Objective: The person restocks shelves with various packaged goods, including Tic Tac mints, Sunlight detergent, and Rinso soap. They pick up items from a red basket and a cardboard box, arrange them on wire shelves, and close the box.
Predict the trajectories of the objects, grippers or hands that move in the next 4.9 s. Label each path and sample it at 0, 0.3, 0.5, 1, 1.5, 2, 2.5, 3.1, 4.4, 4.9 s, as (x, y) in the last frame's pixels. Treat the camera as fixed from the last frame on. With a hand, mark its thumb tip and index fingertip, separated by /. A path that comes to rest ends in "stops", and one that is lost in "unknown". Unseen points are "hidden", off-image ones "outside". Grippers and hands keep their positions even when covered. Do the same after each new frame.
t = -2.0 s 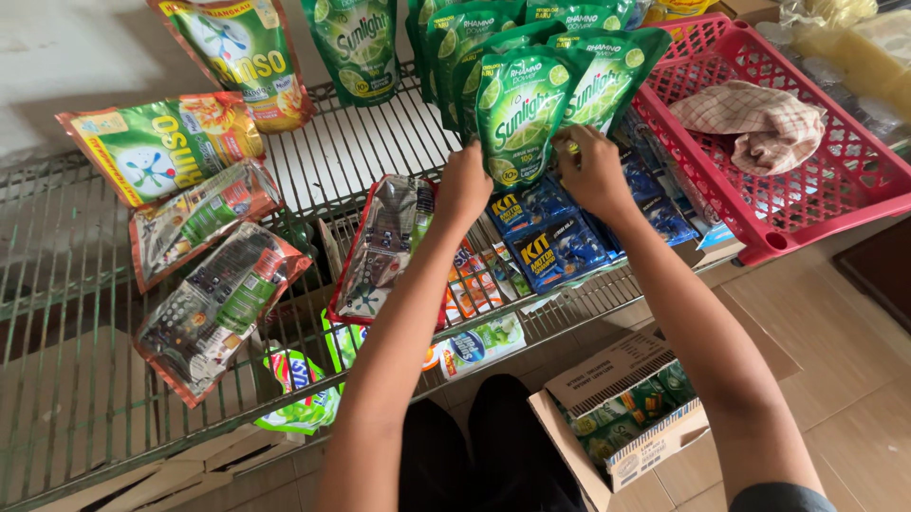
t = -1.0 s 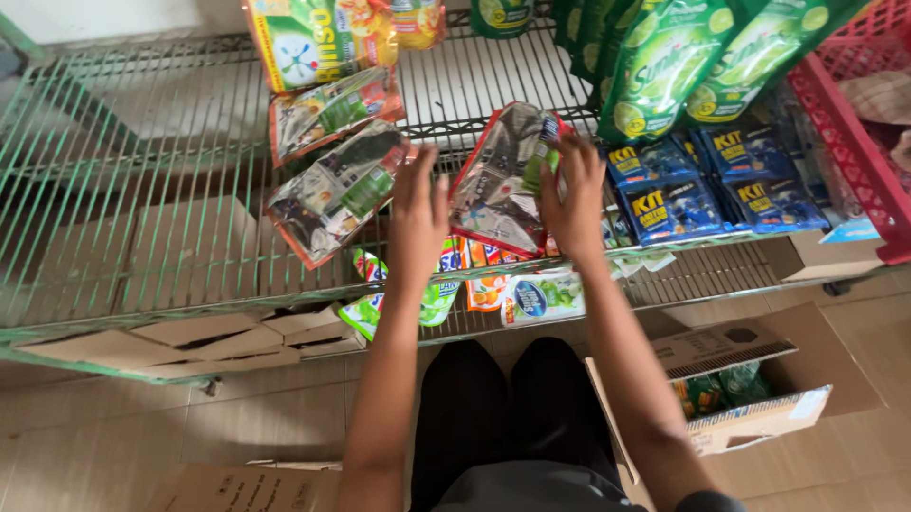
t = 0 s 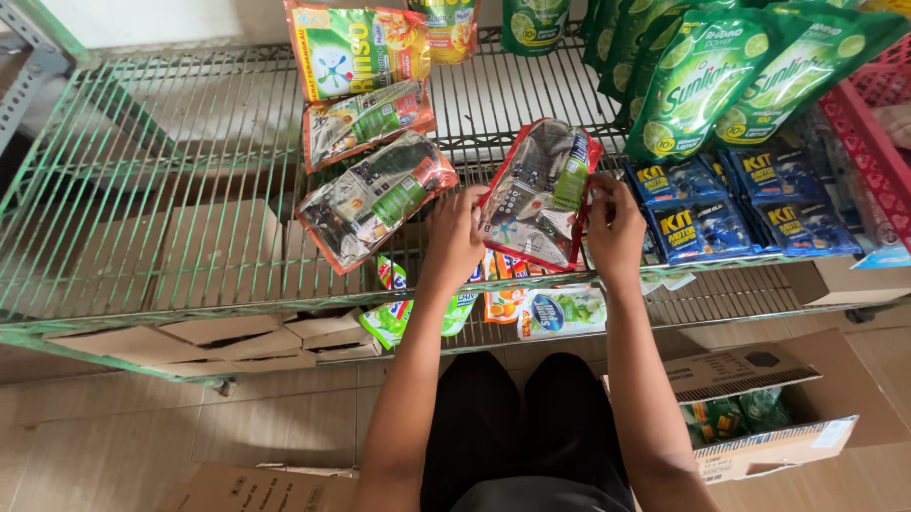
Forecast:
pink Rinso detergent pouch: (541, 193) (543, 191) (551, 192) (606, 165) (570, 122) (561, 121) (558, 124) (532, 124) (496, 124) (499, 119)
green Sunlight dish soap pouch: (697, 85) (697, 85) (697, 85) (697, 85) (697, 85) (697, 85) (697, 85) (697, 85) outside outside
left hand: (474, 221)/(486, 189) (478, 211)/(499, 188) (501, 196)/(523, 184) (587, 127)/(605, 98) (538, 70)/(528, 63) (518, 114)/(515, 121) (504, 110)/(500, 119) (479, 101)/(481, 116) (452, 102)/(440, 101) (456, 98)/(446, 97)
right hand: (600, 191)/(593, 179) (615, 188)/(605, 174) (626, 195)/(613, 180) (666, 200)/(680, 180) (632, 191)/(647, 168) (625, 191)/(627, 178) (591, 192)/(616, 163) (572, 199)/(582, 173) outside outside

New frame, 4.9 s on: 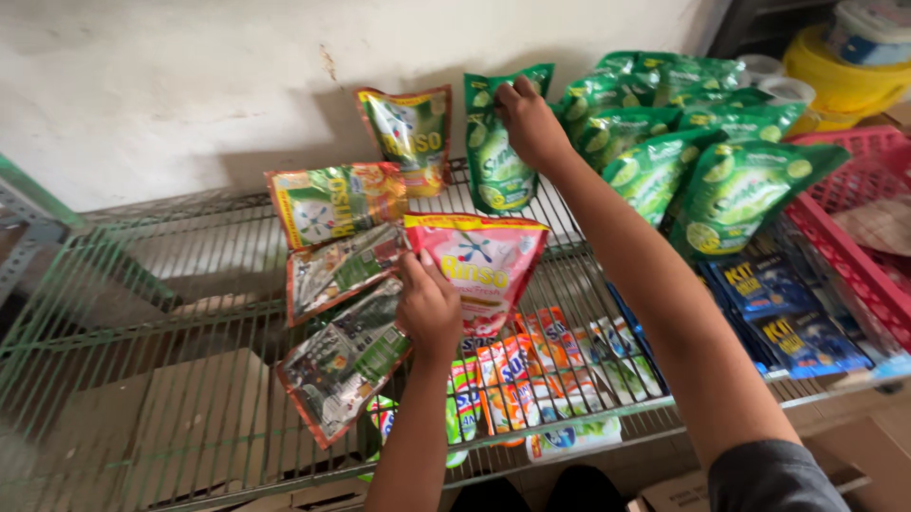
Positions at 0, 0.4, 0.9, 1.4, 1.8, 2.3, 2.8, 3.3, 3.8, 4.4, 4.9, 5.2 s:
green Sunlight dish soap pouch: (501, 154) (508, 122) stops
green Sunlight dish soap pouch: (655, 178) (638, 198) (559, 173) (512, 182) (518, 181) stops
green Sunlight dish soap pouch: (746, 196) (746, 196) (746, 196) (746, 196) (746, 196) (746, 196) (746, 196) (746, 196) (746, 196) (692, 197) (646, 200) (612, 206)
right hand: (498, 112)/(496, 99) (679, 161)/(640, 136) (561, 110)/(571, 111) (492, 152)/(506, 143) (524, 114)/(521, 101) (530, 128)/(526, 103) (536, 139)/(540, 132) (634, 116)/(620, 85) (772, 124)/(742, 106) (706, 129)/(706, 127) (639, 148)/(644, 141) (621, 153)/(631, 140)

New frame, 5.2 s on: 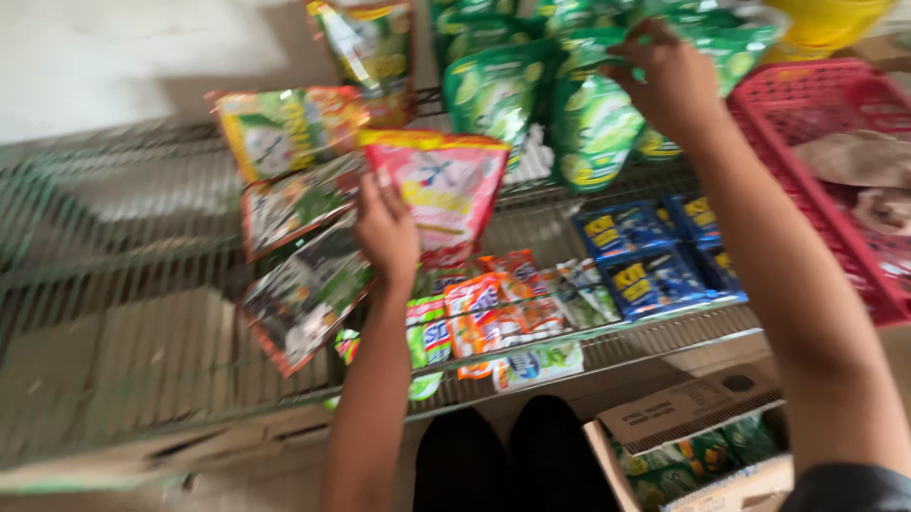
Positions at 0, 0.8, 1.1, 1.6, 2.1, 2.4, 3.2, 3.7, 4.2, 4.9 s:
pink Rinso detergent pouch: (436, 196) (466, 217) (551, 188) (612, 146) (537, 133) (521, 145) stops
green and orange Rinso pouch: (290, 128) (290, 128) (290, 128) (290, 128) (290, 128) (290, 128) (290, 128) (290, 128) (319, 109) (381, 91)
left hand: (383, 182)/(376, 174) (405, 195)/(409, 201) (310, 166)/(316, 154) (343, 158)/(347, 152) (541, 193)/(500, 153) (505, 188)/(468, 157) (446, 174)/(435, 163) (245, 171)/(184, 151) (272, 92)/(273, 85) (364, 34)/(375, 25)
right hand: (593, 69)/(603, 56) (502, 181)/(508, 155) (588, 127)/(593, 113) (661, 81)/(658, 77) (579, 58)/(583, 52) (563, 92)/(564, 84) (562, 98)/(566, 63) (358, 223)/(351, 194) (366, 210)/(364, 185) (396, 200)/(393, 180)

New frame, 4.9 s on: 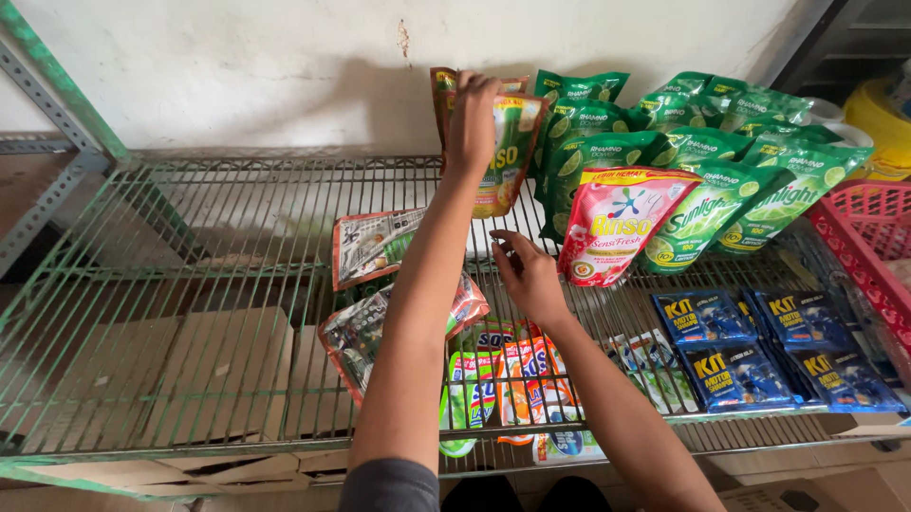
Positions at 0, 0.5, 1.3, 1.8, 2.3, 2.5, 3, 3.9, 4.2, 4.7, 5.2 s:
green and orange Rinso pouch: (384, 242) (384, 242) (398, 241) (396, 251) (429, 228) (465, 214) (491, 208) (528, 197) (525, 198) (504, 229) (504, 229)
green and orange Rinso pouch: (373, 334) (373, 334) (373, 334) (373, 334) (373, 334) (373, 334) (373, 334) (373, 334) (373, 334) (373, 334) (408, 335)
left hand: (490, 102)/(500, 96) (499, 102)/(519, 72) (332, 247)/(335, 244) (356, 293)/(351, 249) (403, 209)/(407, 198) (478, 173)/(480, 162) (480, 164)/(475, 158) (505, 137)/(484, 127) (493, 133)/(481, 128) (402, 267)/(403, 241) (366, 341)/(333, 327)
right hand: (497, 253)/(496, 234) (494, 252)/(494, 239) (505, 247)/(503, 236) (499, 247)/(497, 237) (507, 241)/(506, 224) (512, 241)/(511, 220) (515, 238)/(517, 215) (532, 229)/(532, 213) (530, 231)/(530, 216) (528, 230)/(529, 217) (530, 233)/(527, 224)

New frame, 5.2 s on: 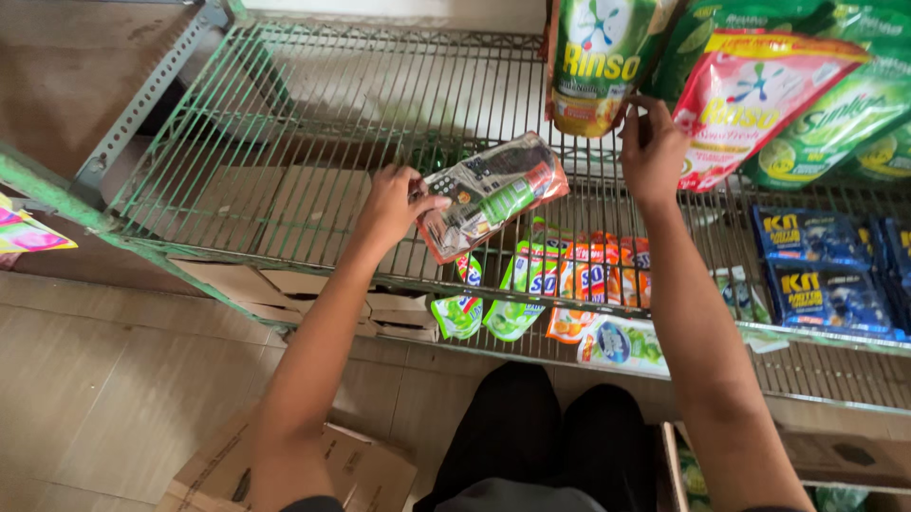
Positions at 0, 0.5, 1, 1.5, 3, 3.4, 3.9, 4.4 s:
green and orange Rinso pouch: (488, 195) (507, 197) (564, 115) (581, 101) hidden hidden hidden hidden
green SOS floor cleaner pouch: (522, 289) (522, 289) (522, 289) (522, 289) (522, 289) (522, 289) (524, 305) (511, 312)
left hand: (445, 203)/(416, 187) (479, 186)/(468, 184) (528, 45)/(532, 73) (538, 132)/(546, 121) unknown
right hand: (632, 110)/(631, 99) (648, 110)/(650, 99) (602, 129)/(617, 105) (645, 90)/(632, 117) (643, 248)/(654, 250) (559, 339)/(547, 327) (559, 348)/(557, 336) (507, 352)/(527, 319)

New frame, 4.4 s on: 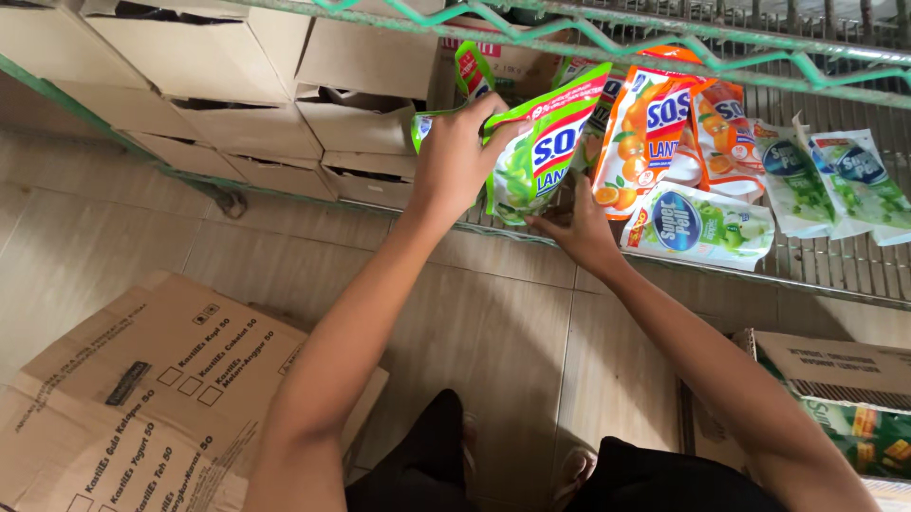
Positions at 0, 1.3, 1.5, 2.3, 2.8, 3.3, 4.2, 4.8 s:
green SOS floor cleaner pouch: (545, 149) (516, 141) stops
orange SOS floor cleaner pouch: (648, 135) (661, 129) (662, 131) (711, 168) (828, 212) (846, 210) stops
green SOS floor cleaner pouch: (595, 100) (595, 100) (595, 100) (595, 100) (595, 100) (595, 100) (682, 198) (674, 172)
left hand: (528, 125)/(502, 126) (630, 170)/(614, 140) (635, 152)/(616, 144) (649, 164)/(646, 159) (640, 202)/(649, 195) (590, 209)/(602, 203) (595, 194)/(614, 221) (604, 158)/(591, 141)
right hand: (531, 219)/(564, 173) (673, 194)/(688, 177) (648, 188)/(670, 166) (725, 182)/(724, 174) (857, 205)/(905, 181) (608, 159)/(603, 168) (725, 178)/(712, 178) (790, 224)/(774, 221)

